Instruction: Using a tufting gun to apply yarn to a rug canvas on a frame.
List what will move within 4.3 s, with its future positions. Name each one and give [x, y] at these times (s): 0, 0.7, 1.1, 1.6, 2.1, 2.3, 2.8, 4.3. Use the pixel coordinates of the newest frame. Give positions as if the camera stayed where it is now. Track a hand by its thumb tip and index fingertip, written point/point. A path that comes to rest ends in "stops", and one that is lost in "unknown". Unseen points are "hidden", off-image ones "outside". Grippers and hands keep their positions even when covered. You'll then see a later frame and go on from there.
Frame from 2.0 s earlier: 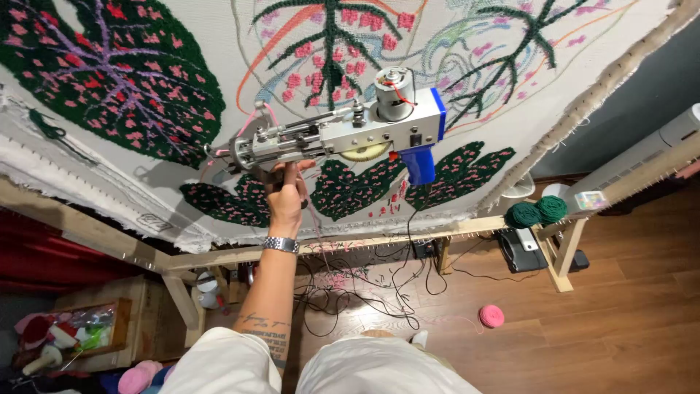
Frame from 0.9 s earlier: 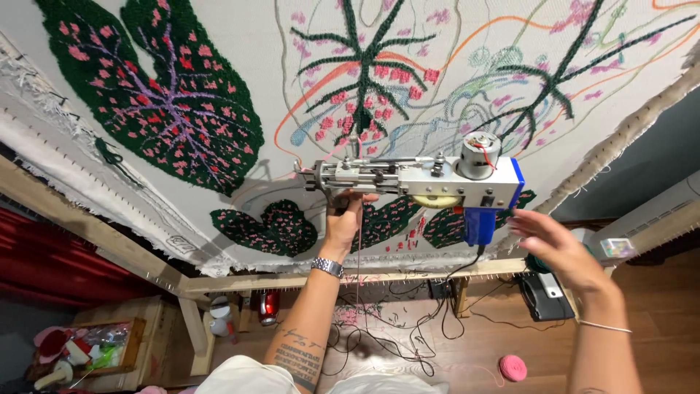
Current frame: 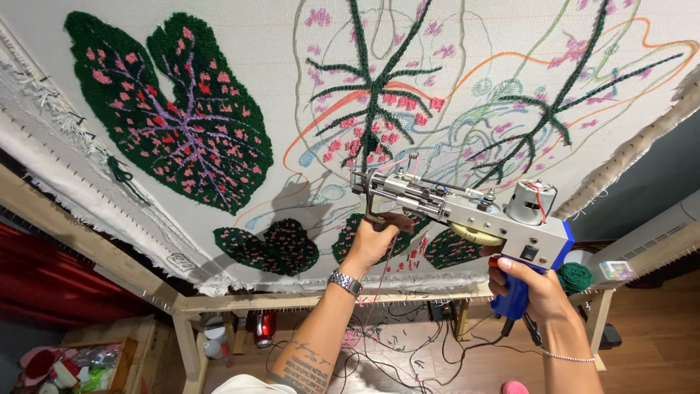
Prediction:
silver and blue tufting gun: [481, 219] [551, 203] [563, 180] [547, 166] [501, 163] [507, 170] [512, 168] [570, 183]
left hand: [399, 226]/[407, 220] [458, 183]/[454, 187] [469, 161]/[464, 172] [462, 152]/[456, 162] [449, 145]/[449, 142] [452, 151]/[452, 147] [451, 146]/[448, 140] [474, 177]/[478, 181]
right hand: [502, 262]/[488, 255] [573, 266]/[571, 247] [576, 246]/[575, 229] [555, 226]/[557, 212] [503, 227]/[521, 199] [500, 236]/[510, 223] [509, 227]/[510, 215] [584, 261]/[584, 230]

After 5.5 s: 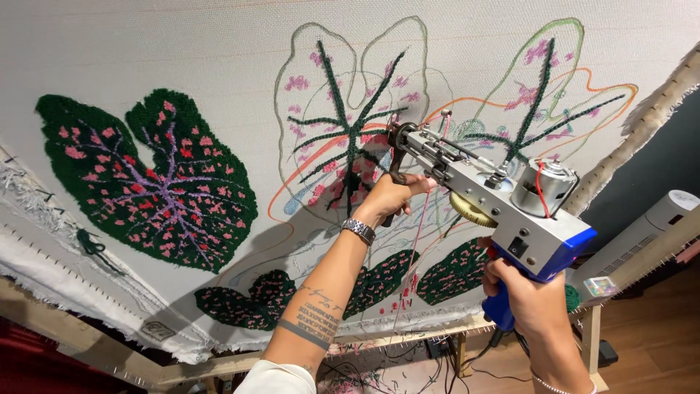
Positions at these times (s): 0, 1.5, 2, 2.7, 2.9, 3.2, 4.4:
silver and blue tufting gun: [487, 200] [546, 217] [535, 219] [508, 200] [507, 201] [509, 193] [562, 211]
left hand: [433, 183]/[430, 185] [457, 201]/[469, 203] [448, 215]/[456, 217] [445, 193]/[444, 190] [444, 190]/[441, 188] [426, 190]/[440, 180] [464, 202]/[475, 199]
right hand: [496, 261]/[493, 244] [569, 299]/[563, 278] [561, 299]/[551, 262] [530, 268]/[521, 241] [527, 262]/[520, 241] [529, 255]/[522, 239] [592, 291]/[585, 273]

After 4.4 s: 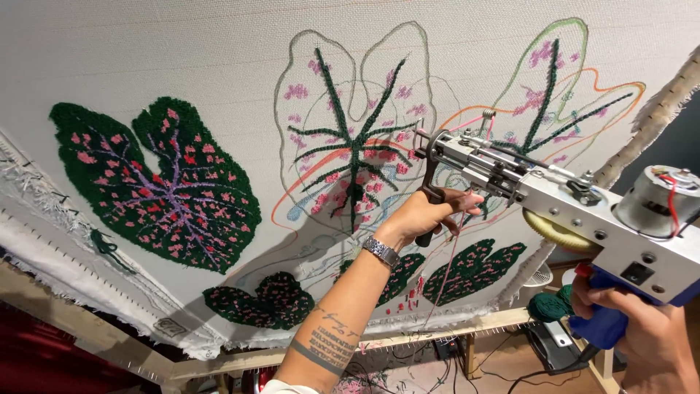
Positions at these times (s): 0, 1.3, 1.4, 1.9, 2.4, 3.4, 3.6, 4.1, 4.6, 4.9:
silver and blue tufting gun: [567, 211] [505, 203] [505, 202] [516, 198] [528, 202] [544, 216] [540, 212] [517, 205] [541, 215] [542, 215]
left hand: [466, 203]/[478, 200] [449, 191]/[448, 191] [449, 190]/[447, 190] [431, 190]/[445, 178] [441, 199]/[454, 182] [462, 220]/[461, 220] [461, 217]/[460, 216] [451, 199]/[450, 197] [463, 213]/[466, 206] [463, 214]/[467, 207]
right hand: [598, 292]/[591, 274] [526, 267]/[523, 235] [525, 263]/[522, 235] [537, 259]/[531, 239] [555, 272]/[546, 244] [578, 288]/[568, 256] [574, 284]/[563, 251] [539, 269]/[529, 246] [572, 286]/[559, 252] [572, 287]/[559, 256]

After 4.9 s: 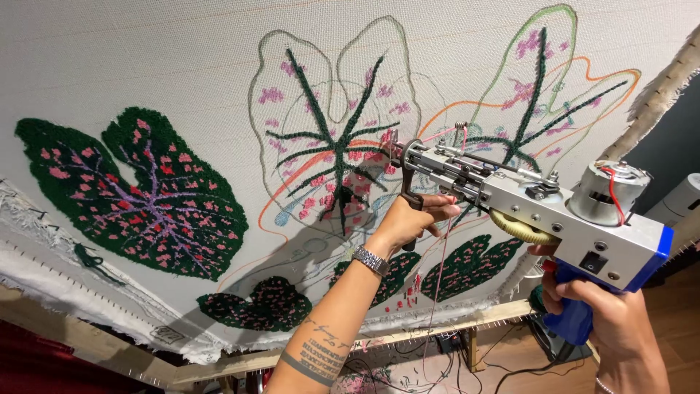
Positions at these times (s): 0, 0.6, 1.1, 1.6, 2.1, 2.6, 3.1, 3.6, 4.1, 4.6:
silver and blue tufting gun: [534, 211] [526, 207] [510, 199] [493, 202] [522, 211] [536, 219] [537, 220] [523, 210] [495, 204] [501, 198]
left hand: [452, 213]/[457, 205] [452, 206]/[453, 199] [438, 195]/[443, 192] [429, 188]/[429, 188] [451, 199]/[448, 197] [453, 208]/[455, 205] [445, 214]/[453, 207] [446, 201]/[449, 199] [431, 186]/[430, 188] [425, 181]/[431, 180]
right hand: [567, 286]/[553, 254] [558, 283]/[545, 250] [533, 270]/[521, 245] [511, 268]/[505, 249] [548, 282]/[538, 249] [567, 293]/[553, 269] [570, 295]/[552, 270] [554, 285]/[541, 254] [515, 271]/[508, 244] [521, 263]/[516, 240]

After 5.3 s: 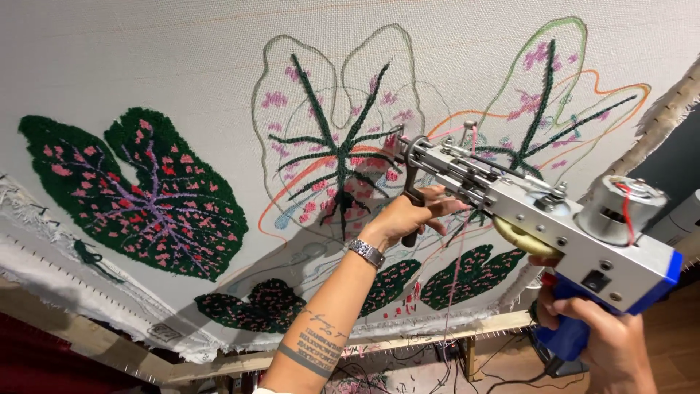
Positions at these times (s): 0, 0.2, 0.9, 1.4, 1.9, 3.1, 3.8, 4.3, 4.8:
silver and blue tufting gun: [538, 222] [550, 223] [538, 223] [525, 213] [499, 211] [557, 240] [562, 242] [547, 240] [537, 236]
left hand: [438, 208]/[448, 185] [455, 210]/[461, 207] [455, 212]/[463, 212] [452, 201]/[458, 204] [435, 188]/[437, 194] [420, 191]/[413, 186] [379, 155]/[376, 149] [387, 156]/[389, 147] [385, 169]/[378, 171]
right hand: [564, 304]/[552, 267] [576, 308]/[561, 273] [574, 306]/[561, 267] [555, 294]/[543, 257] [512, 284]/[508, 259] [585, 335]/[575, 304] [590, 338]/[583, 287] [577, 332]/[562, 292] [570, 326]/[556, 282]

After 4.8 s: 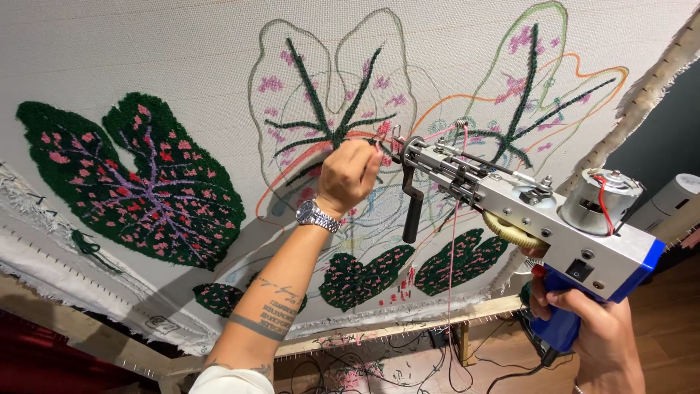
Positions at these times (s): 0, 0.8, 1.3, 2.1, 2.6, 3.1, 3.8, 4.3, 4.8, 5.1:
silver and blue tufting gun: [525, 214] [509, 199] [504, 206] [481, 196] [477, 195] [486, 200] [527, 210] [513, 207] [508, 198] [486, 194]
left hand: [379, 153]/[372, 156] [428, 202]/[429, 187] [443, 203]/[445, 202] [429, 188]/[430, 189] [423, 177]/[421, 182] [425, 178]/[422, 184] [445, 206]/[451, 211] [444, 216]/[448, 215] [446, 204]/[449, 201] [435, 186]/[435, 185]
right hand: [557, 298]/[543, 258] [536, 280]/[523, 239] [529, 285]/[525, 252] [492, 267]/[488, 237] [485, 266]/[485, 244] [496, 269]/[495, 243] [553, 299]/[542, 258] [540, 287]/[529, 249] [533, 280]/[522, 240] [505, 267]/[497, 235]

